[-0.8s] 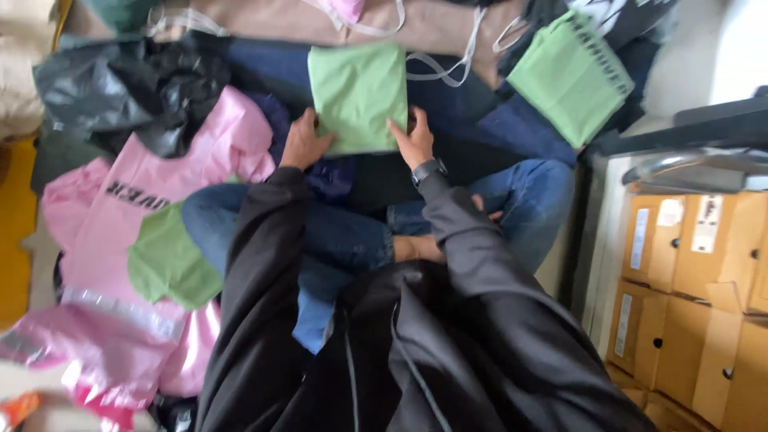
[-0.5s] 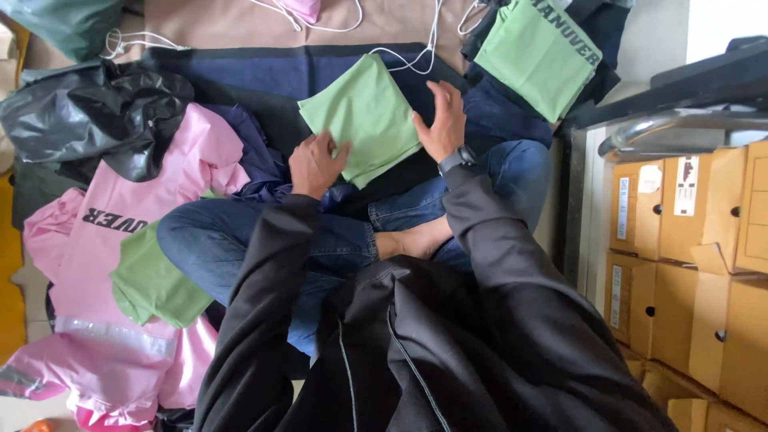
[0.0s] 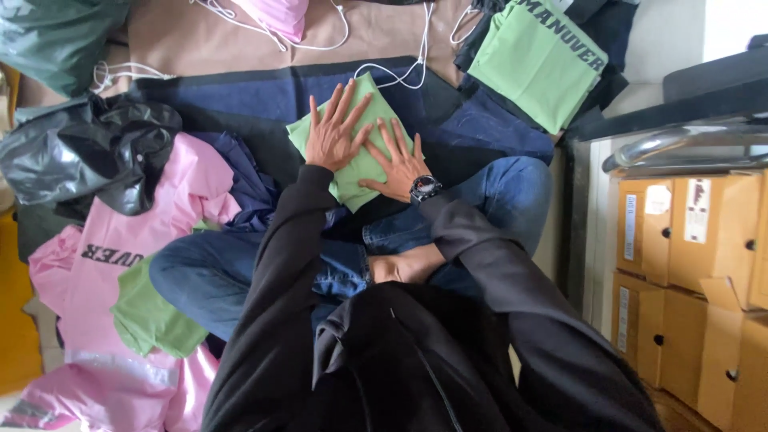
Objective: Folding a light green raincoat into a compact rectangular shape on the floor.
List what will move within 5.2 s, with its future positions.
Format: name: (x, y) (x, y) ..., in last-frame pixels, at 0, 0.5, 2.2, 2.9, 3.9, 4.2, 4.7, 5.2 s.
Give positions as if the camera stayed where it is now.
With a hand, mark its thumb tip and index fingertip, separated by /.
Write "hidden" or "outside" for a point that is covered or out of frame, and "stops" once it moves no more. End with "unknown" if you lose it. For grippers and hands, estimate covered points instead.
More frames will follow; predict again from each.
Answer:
plain light green folded raincoat: (353, 142) (353, 138) (294, 140) (385, 214) (563, 43) (567, 35) (574, 49) (570, 54)
left hand: (373, 128)/(369, 93) (368, 126)/(367, 91) (279, 176)/(282, 169) (324, 185)/(344, 181) (337, 156)/(367, 162) (342, 158)/(368, 165) (359, 164)/(380, 170) (360, 164)/(380, 167)
right hand: (362, 182)/(363, 135) (359, 181)/(361, 135) (430, 225)/(439, 220) (420, 210)/(418, 187) (520, 65)/(505, 79) (523, 3)/outside (510, 27)/outside (505, 35)/outside

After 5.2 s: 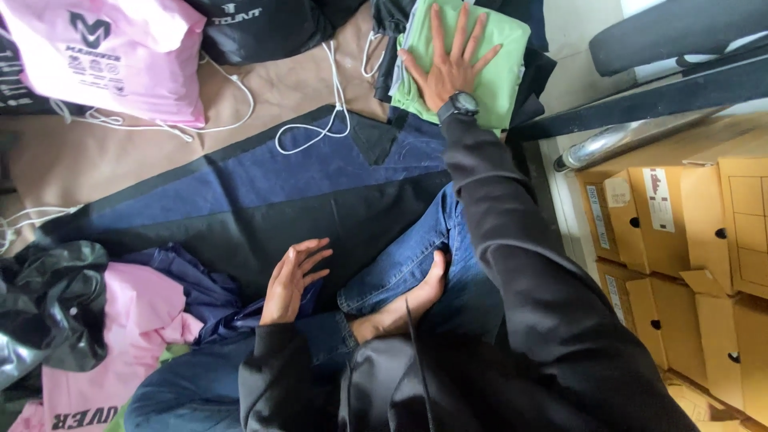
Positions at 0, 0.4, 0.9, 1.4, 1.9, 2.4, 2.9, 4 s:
plain light green folded raincoat: (462, 62) (460, 56) (455, 54) (455, 54) (363, 66) (295, 156) stops
folded green raincoat with MANUVER print: (441, 91) (441, 91) (441, 91) (441, 91) (441, 91) (441, 91) (447, 81) (408, 80)
left hand: (291, 249)/(315, 242) (292, 251)/(314, 243) (294, 253)/(314, 244) (294, 253)/(313, 245) (299, 255)/(317, 248) (300, 256)/(315, 254) (299, 257)/(314, 251) (278, 260)/(305, 249)
right hand: (395, 63)/(427, 13) (405, 101)/(430, 48) (416, 104)/(433, 50) (413, 102)/(429, 46) (369, 115)/(374, 73) (301, 223)/(271, 183) (412, 119)/(419, 61) (430, 108)/(407, 77)

